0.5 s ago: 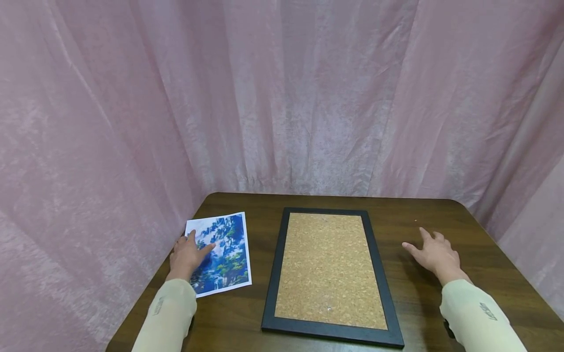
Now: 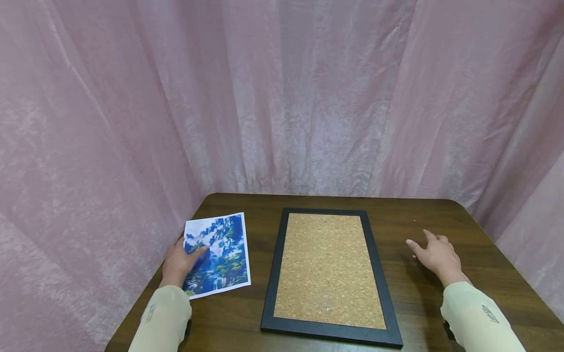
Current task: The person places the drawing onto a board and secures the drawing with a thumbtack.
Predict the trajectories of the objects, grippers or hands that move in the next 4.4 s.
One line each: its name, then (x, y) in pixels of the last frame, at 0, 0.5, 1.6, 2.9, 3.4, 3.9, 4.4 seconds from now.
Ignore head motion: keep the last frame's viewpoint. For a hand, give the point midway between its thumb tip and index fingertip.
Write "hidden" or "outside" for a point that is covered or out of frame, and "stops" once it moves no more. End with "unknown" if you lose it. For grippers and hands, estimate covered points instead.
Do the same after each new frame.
blue landscape drawing: (213, 254) (213, 254) (213, 254) (215, 255) (216, 254) (221, 236) (225, 217)
left hand: (192, 243) (182, 250) (181, 262) (178, 262) (178, 258) (185, 242) (192, 228)
right hand: (413, 235) (419, 234) (417, 245) (411, 254) stops

